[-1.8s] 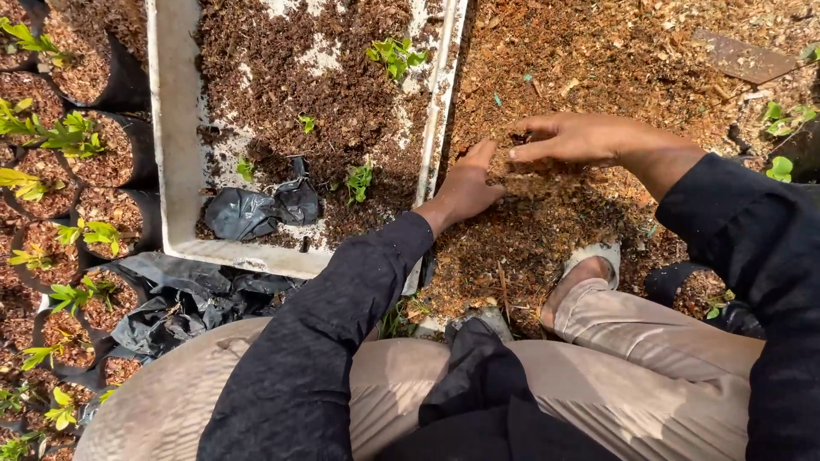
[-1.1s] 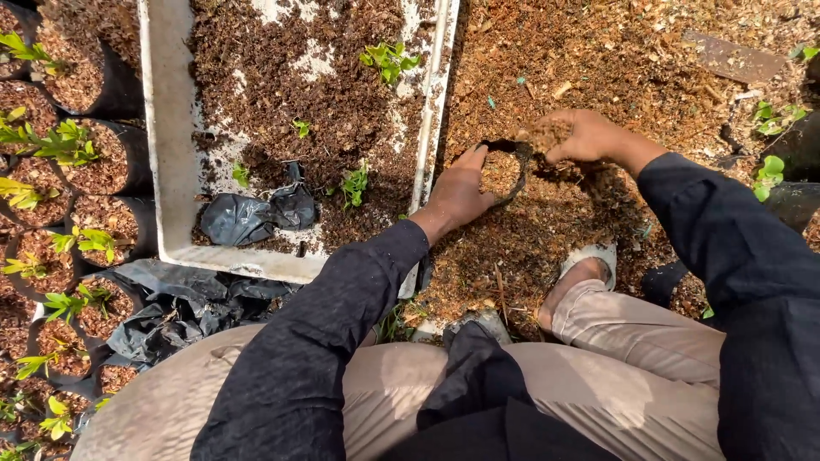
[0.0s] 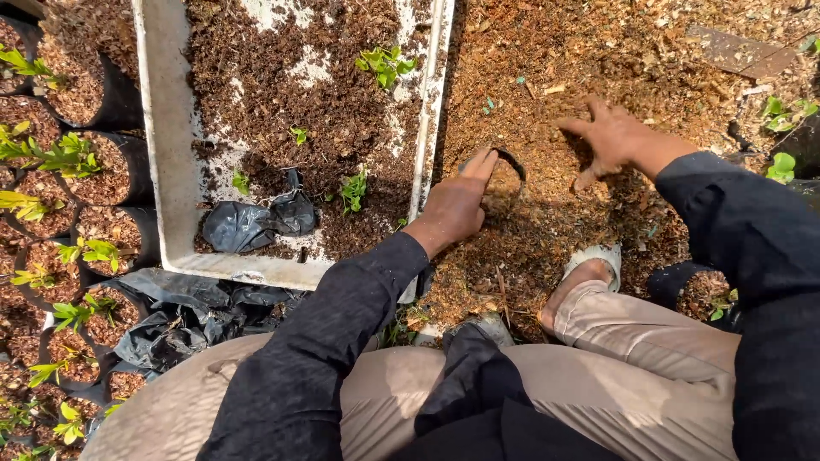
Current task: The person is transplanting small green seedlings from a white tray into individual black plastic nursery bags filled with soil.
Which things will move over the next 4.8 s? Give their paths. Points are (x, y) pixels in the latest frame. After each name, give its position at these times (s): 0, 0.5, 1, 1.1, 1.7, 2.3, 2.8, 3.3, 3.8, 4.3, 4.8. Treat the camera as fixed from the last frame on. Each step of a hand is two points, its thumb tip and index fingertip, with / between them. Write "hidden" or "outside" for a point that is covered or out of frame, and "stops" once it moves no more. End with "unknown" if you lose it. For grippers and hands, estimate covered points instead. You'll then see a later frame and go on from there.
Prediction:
black plastic nursery bag: (501, 177) (498, 176) (486, 187) (488, 171) (487, 165) (487, 167) (477, 169) (484, 167) (476, 161) (487, 168) (501, 167)
left hand: (467, 208)/(499, 154) (481, 196)/(491, 153) (476, 192)/(489, 149) (478, 192)/(477, 145) (484, 182)/(474, 178) (488, 181)/(465, 171) (482, 196)/(475, 201) (471, 190)/(453, 181) (483, 178)/(456, 172) (478, 183)/(460, 169) (477, 182)/(457, 166)
right hand: (593, 176)/(558, 118) (531, 165)/(525, 130) (509, 194)/(500, 193) (502, 184)/(491, 179) (499, 182)/(498, 186) (523, 180)/(488, 182) (494, 190)/(487, 169) (508, 178)/(488, 175) (503, 182)/(485, 170) (515, 183)/(501, 182) (533, 212)/(534, 184)

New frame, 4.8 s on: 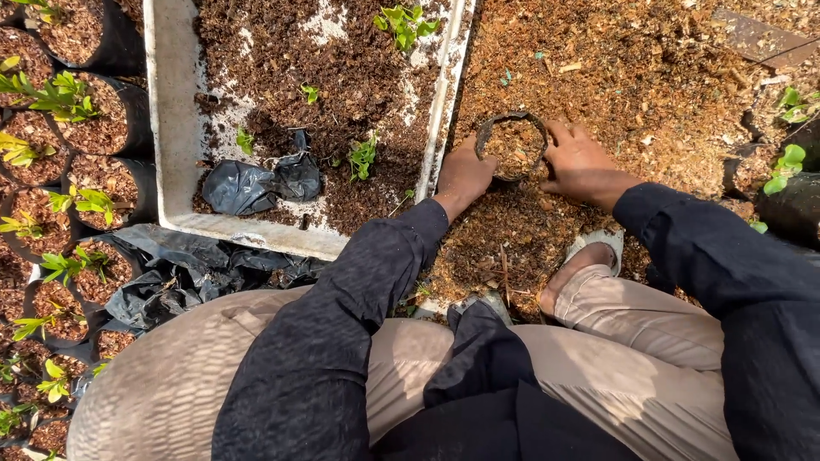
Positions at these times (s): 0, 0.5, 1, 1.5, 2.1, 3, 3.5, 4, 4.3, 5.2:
small green seedling: (245, 141) (245, 141) (245, 141) (245, 141) (245, 141) (245, 141) (245, 141) (245, 141) (241, 139) (231, 132)
left hand: (488, 159)/(467, 144) (489, 167)/(469, 159) (497, 159)/(466, 136) (493, 152)/(478, 121) (484, 127)/(479, 111) (482, 148)/(480, 134) (482, 154)/(475, 156) (478, 127)/(481, 122) (290, 52)/(265, 48) (236, 133)/(236, 124)
right hand: (542, 193)/(544, 166) (517, 151)/(504, 123) (522, 147)/(502, 131) (523, 149)/(518, 110) (512, 155)/(495, 139) (516, 153)/(509, 118) (510, 156)/(503, 126) (508, 143)/(497, 115) (469, 87)/(480, 88) (300, 96)/(285, 90)

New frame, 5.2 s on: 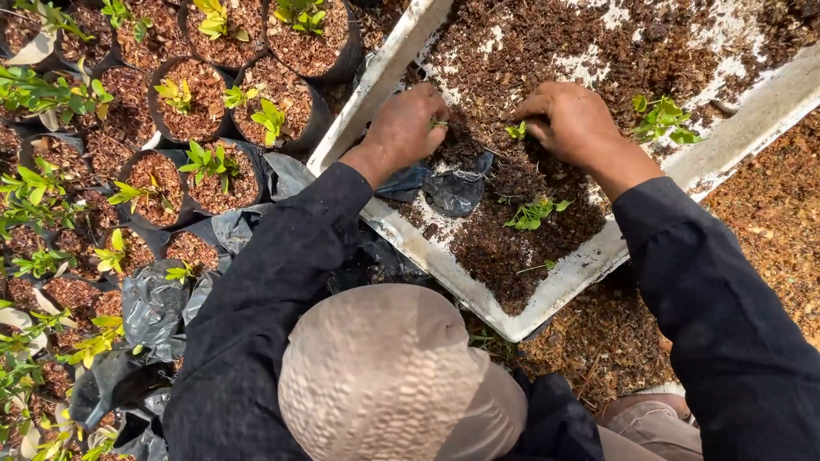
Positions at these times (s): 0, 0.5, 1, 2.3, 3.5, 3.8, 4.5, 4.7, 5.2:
small green seedling: (438, 124) (482, 141) (574, 145) outside (712, 295) (722, 298) (748, 305) (758, 312) (752, 321)
tiny green seedling: (516, 131) (514, 124) (599, 141) outside (711, 292) (721, 295) (747, 302) (757, 310) (757, 320)
left hand: (443, 128)/(445, 118) (490, 141)/(498, 127) (563, 147)/(596, 97) (813, 89)/outside (679, 293)/(695, 283) (667, 306)/(693, 311) (730, 285)/(713, 287) (775, 274)/(705, 287) (686, 302)/(764, 282)
right hand: (529, 131)/(517, 116) (514, 141)/(513, 130) (579, 161)/(580, 140) (803, 85)/outside (766, 315)/(743, 291) (782, 309)/(778, 280) (719, 352)/(720, 320) (727, 339)/(751, 300) (694, 314)/(702, 295)

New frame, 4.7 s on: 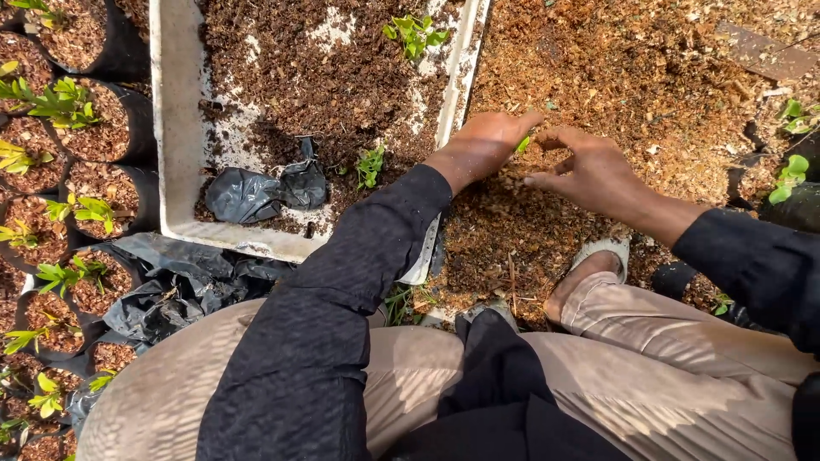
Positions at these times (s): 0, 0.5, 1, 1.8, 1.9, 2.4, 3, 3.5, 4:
left hand: (542, 106)/(512, 149) (504, 170)/(547, 118) (497, 170)/(523, 120) (501, 165)/(500, 152) (502, 162)/(502, 146) (507, 180)/(501, 154) (518, 181)/(528, 172) (510, 169)/(495, 159) (506, 183)/(488, 172)
right hand: (533, 181)/(541, 139) (526, 176)/(525, 157) (541, 166)/(535, 149) (529, 168)/(534, 150) (529, 164)/(533, 148) (550, 145)/(564, 142) (556, 157)/(530, 125) (543, 162)/(521, 143) (524, 167)/(535, 162)

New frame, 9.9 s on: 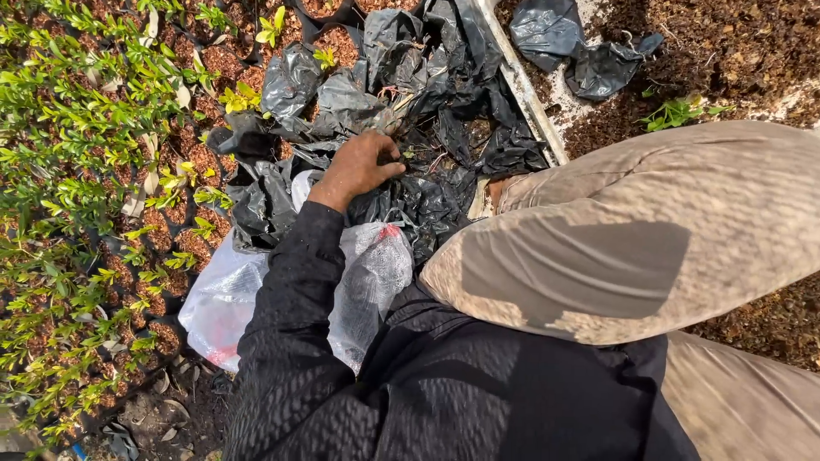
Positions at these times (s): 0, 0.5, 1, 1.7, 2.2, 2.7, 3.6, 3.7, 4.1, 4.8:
black plastic nursery bag: (407, 128) (388, 137) (409, 127) outside outside outside outside outside outside outside
left hand: (403, 172)/(392, 161) (391, 150)/(367, 131) (387, 138)/(388, 118) outside outside outside outside outside outside outside

